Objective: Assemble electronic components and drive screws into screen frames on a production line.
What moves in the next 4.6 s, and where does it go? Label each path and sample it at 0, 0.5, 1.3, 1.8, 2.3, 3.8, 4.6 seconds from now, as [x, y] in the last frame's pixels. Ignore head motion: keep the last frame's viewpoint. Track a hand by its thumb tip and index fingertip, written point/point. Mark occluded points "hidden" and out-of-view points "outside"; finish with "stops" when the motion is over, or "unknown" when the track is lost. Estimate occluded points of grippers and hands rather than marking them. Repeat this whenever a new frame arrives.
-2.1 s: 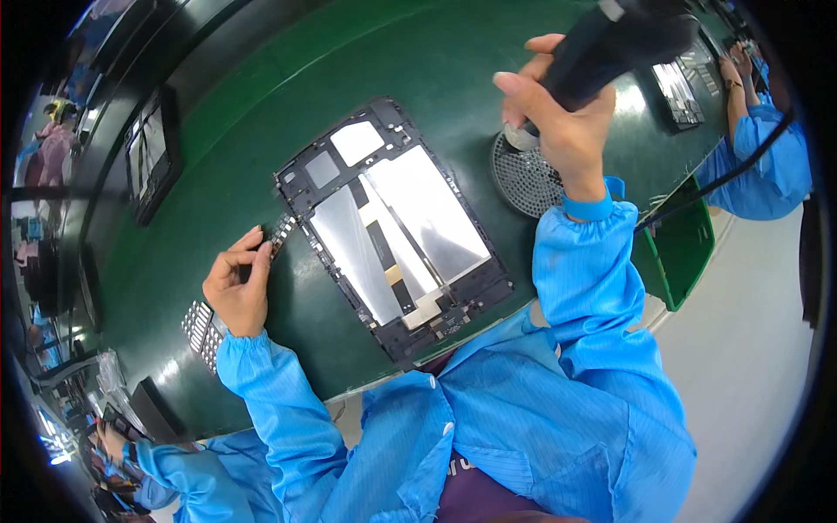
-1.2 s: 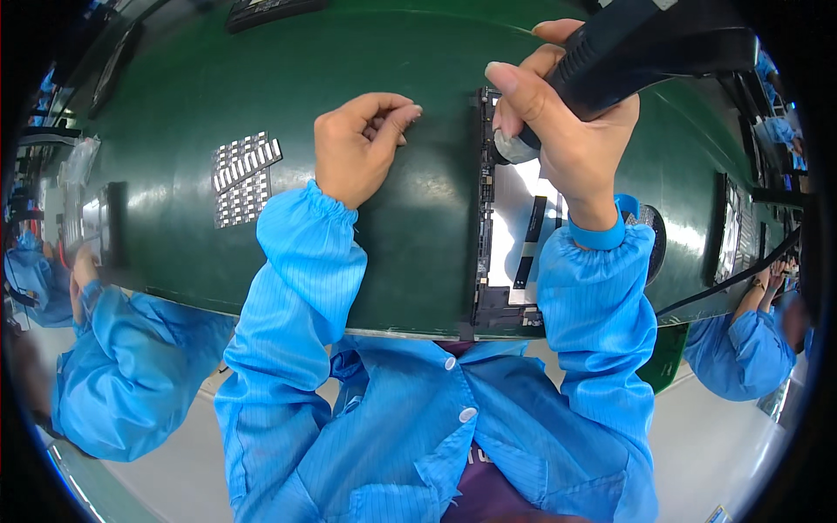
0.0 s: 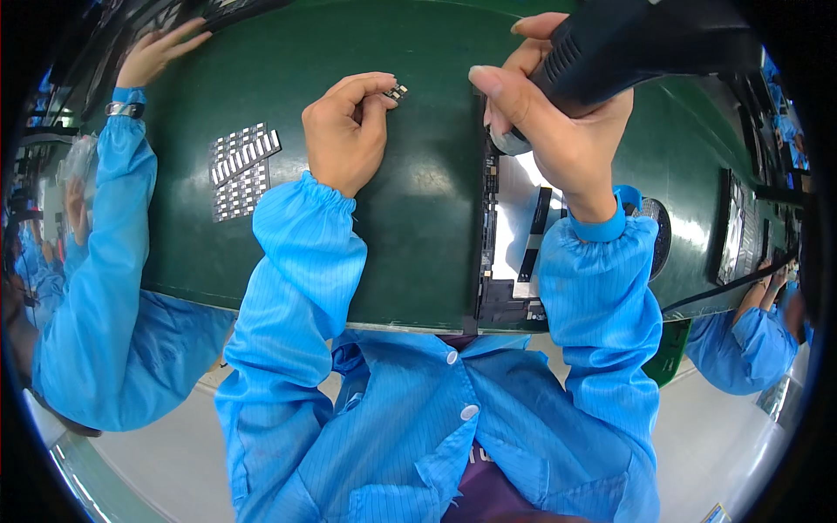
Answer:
black electric screwdriver: [595, 63] [711, 159] [650, 131] [622, 130] [632, 116] [726, 201] [727, 162]
black and silver screen frame: [527, 216] [527, 216] outside outside stops
black and silver screen frame: hidden hidden [668, 10] [670, 15] [691, 37] [684, 219] [624, 197]
narrow strip of small components: [394, 94] [367, 101] stops
left hand: [370, 95]/[389, 84] [481, 192]/[492, 146] outside [531, 14]/outside [517, 6]/outside [514, 219]/[527, 212] [519, 128]/[513, 121]
right hand: [487, 80]/[517, 26] [678, 125]/[696, 107] [611, 144]/[628, 125] [607, 158]/[637, 123] [611, 137]/[641, 122] [687, 172]/[703, 167] [668, 118]/[697, 94]

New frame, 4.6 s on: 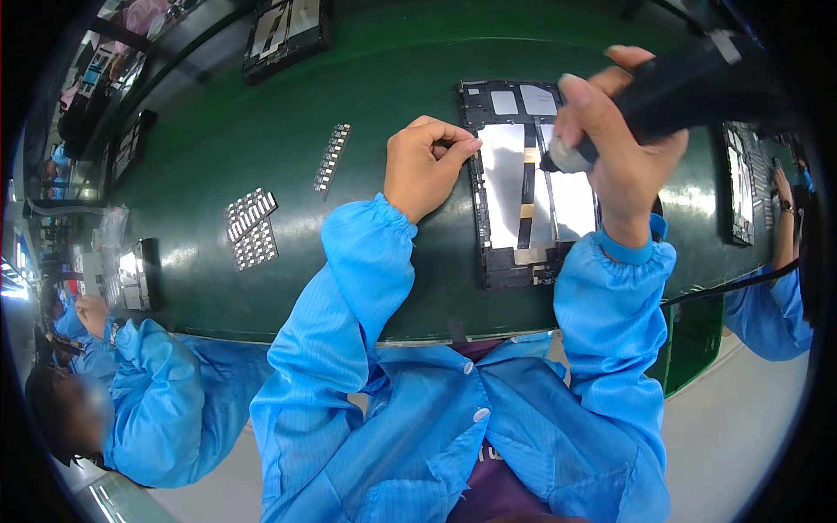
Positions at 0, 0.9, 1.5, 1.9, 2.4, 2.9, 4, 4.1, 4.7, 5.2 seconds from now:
black electric screwdriver: [660, 102] [553, 49] [596, 57] [723, 166] [708, 150] [721, 160] [536, 33] [535, 33] [630, 49] [685, 133]
black and silver screen frame: [530, 183] [533, 192] [536, 188] [506, 187] [486, 189] [509, 191] [552, 186] [552, 186] [545, 178] [486, 105]
left hand: [475, 145]/[470, 140] [473, 147]/[468, 150] [478, 146]/[467, 148] [470, 148]/[454, 148] [465, 147]/[448, 149] [457, 142]/[452, 141] [468, 149]/[467, 149] [468, 148]/[467, 148] [465, 147]/[464, 142] [499, 184]/[505, 155]
right hand: [574, 86]/[602, 45] [454, 80]/[475, 45] [499, 64]/[523, 28] [683, 138]/[702, 122] [662, 131]/[680, 121] [675, 130]/[697, 115] [440, 69]/[460, 34] [438, 69]/[458, 35] [538, 41]/[563, 2] [604, 115]/[626, 93]

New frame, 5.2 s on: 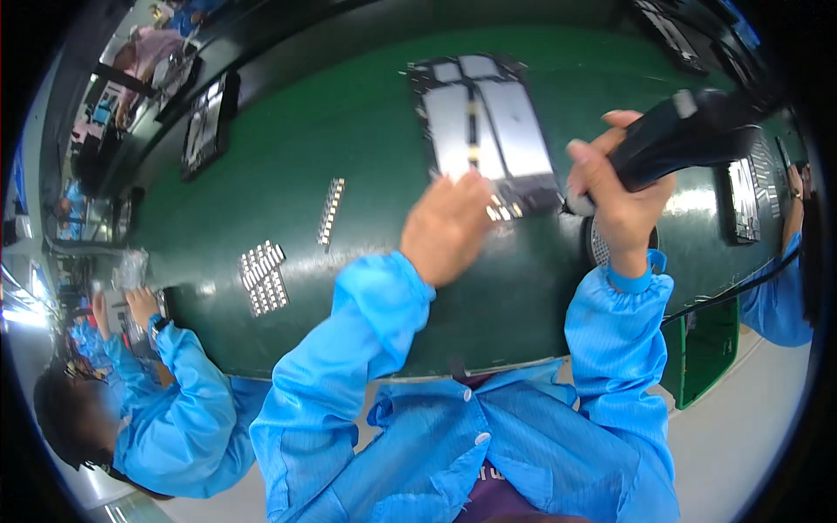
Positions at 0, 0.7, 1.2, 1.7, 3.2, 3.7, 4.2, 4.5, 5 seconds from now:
black electric screwdriver: [667, 144] [547, 128] [619, 78] stops
black and silver screen frame: [481, 133] [386, 26] [253, 87] stops
black and silver screen frame: [743, 196] [743, 196] [743, 196] [731, 170] [750, 184] [761, 249] [406, 171] [464, 205] [468, 196]
left hand: [488, 222]/[490, 193] [386, 92]/[370, 80] [388, 92]/[373, 84] [396, 92]/[381, 87] [401, 91]/[387, 90] [490, 251]/[499, 128] [395, 246]/[367, 205] [434, 255]/[411, 215] [425, 199]/[420, 188]
right hand: [575, 145]/[596, 116] [501, 178]/[538, 121] [683, 314]/[750, 312] [721, 223]/[743, 214] [766, 247]/[765, 241] [780, 369]/[781, 325] [516, 266]/[536, 208] [508, 251]/[518, 230] [518, 216]/[519, 186]

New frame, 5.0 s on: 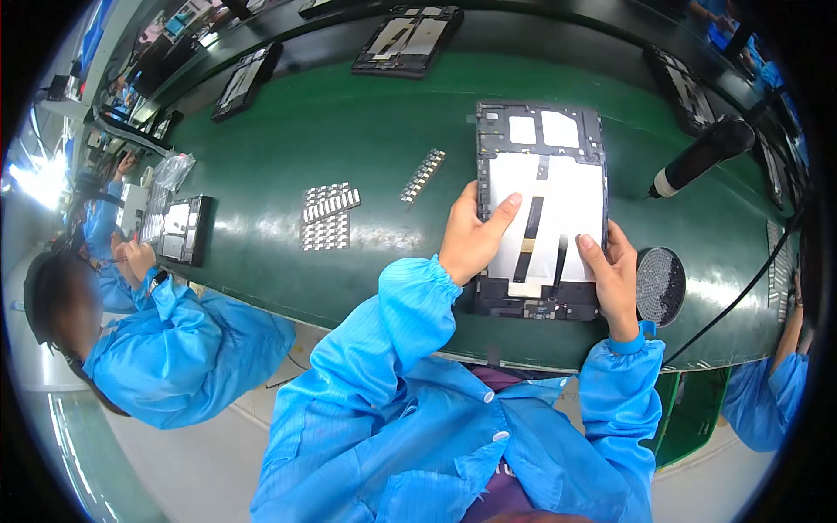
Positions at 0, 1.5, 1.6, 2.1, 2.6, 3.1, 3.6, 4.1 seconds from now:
black electric screwdriver: [702, 157] [698, 188] [700, 191] [713, 210] [759, 253] [741, 236] [736, 228] [744, 244]
black and silver screen frame: [541, 209] [552, 226] stops
narrow strip of small components: [422, 175] [443, 204] [447, 208] [448, 208] [416, 206] stops
left hand: [521, 194]/[512, 185] [420, 218]/[407, 201] [426, 217]/[413, 207] [418, 219]/[403, 212] [529, 197]/[517, 196] [569, 221]/[563, 217] [564, 222]/[564, 208] [509, 187]/[507, 180]
right hand: [585, 237]/[588, 214] [660, 168]/[673, 166] [657, 176]/[669, 175] [652, 209]/[673, 172] [717, 227]/[729, 218] [700, 211]/[715, 203] [695, 205]/[705, 203] [713, 219]/[728, 208]

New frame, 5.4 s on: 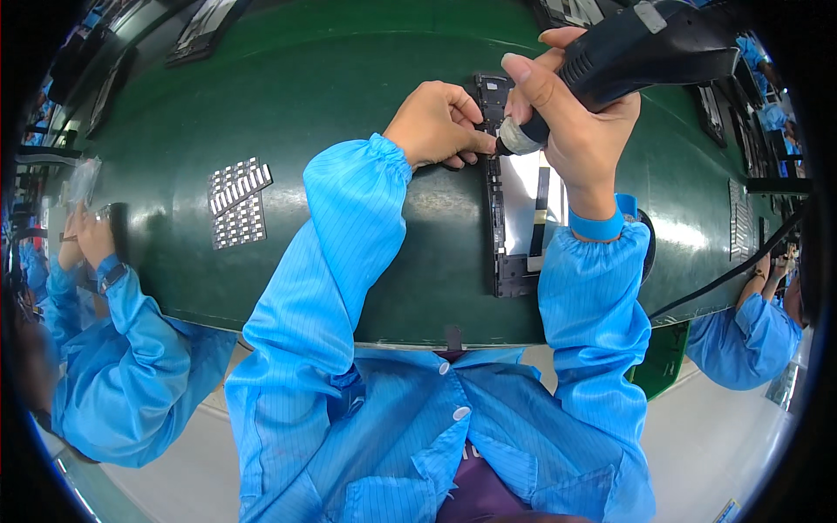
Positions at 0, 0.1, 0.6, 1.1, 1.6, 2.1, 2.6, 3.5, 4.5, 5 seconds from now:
black electric screwdriver: [604, 72] [601, 74] [596, 68] [734, 205] [719, 211] [714, 206] [702, 180] [630, 121] [628, 155] [691, 177]
black and silver screen frame: [536, 194] [535, 194] [534, 194] [543, 188] [543, 244] [545, 246] [550, 242] [540, 242] [545, 249] [548, 254]
left hand: [492, 146]/[475, 126] [491, 145]/[474, 126] [494, 148]/[477, 127] [490, 152]/[465, 74] [492, 161]/[473, 120] [490, 161]/[473, 126] [515, 150]/[500, 125] [516, 150]/[504, 126] unknown
right hand: [518, 68]/[540, 36] [515, 70]/[537, 38] [496, 73]/[521, 47] [698, 173]/[718, 150] [683, 181]/[695, 176] [676, 177]/[688, 171] [650, 150]/[674, 114] [539, 120]/[558, 89] [521, 158]/[546, 117] [645, 130]/[671, 102]

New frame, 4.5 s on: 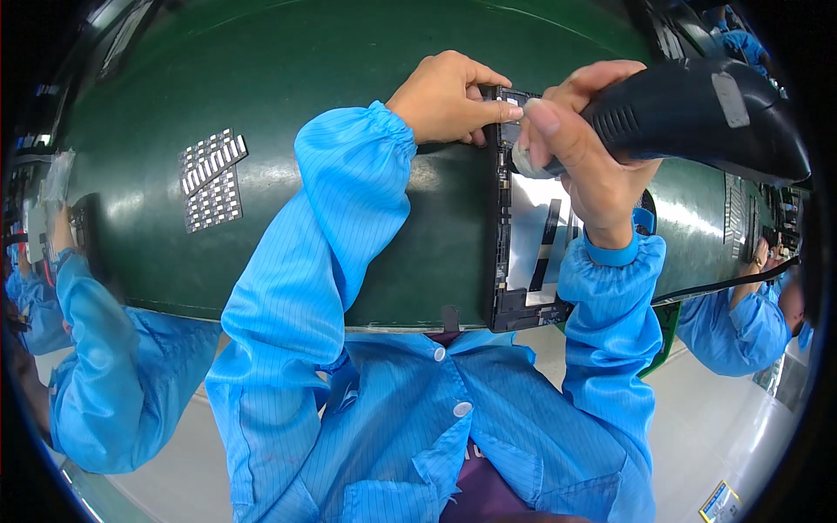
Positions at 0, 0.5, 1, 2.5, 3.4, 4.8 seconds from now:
black electric screwdriver: [654, 118] [714, 151] [725, 166] [630, 106] [696, 155] [725, 203]
black and silver screen frame: [555, 219] [560, 223] [561, 175] outside stops
black and silver screen frame: [624, 3] [624, 3] [624, 3] outside [486, 173] [486, 173]
narrow strip of small components: hidden [343, 130] [343, 130] [343, 130] [354, 130] [400, 148]
right hand: [534, 112]/[561, 69] [670, 94]/[695, 70] [706, 132]/[723, 104] [607, 120]/[630, 109] [661, 123]/[677, 114] [696, 171]/[708, 166]

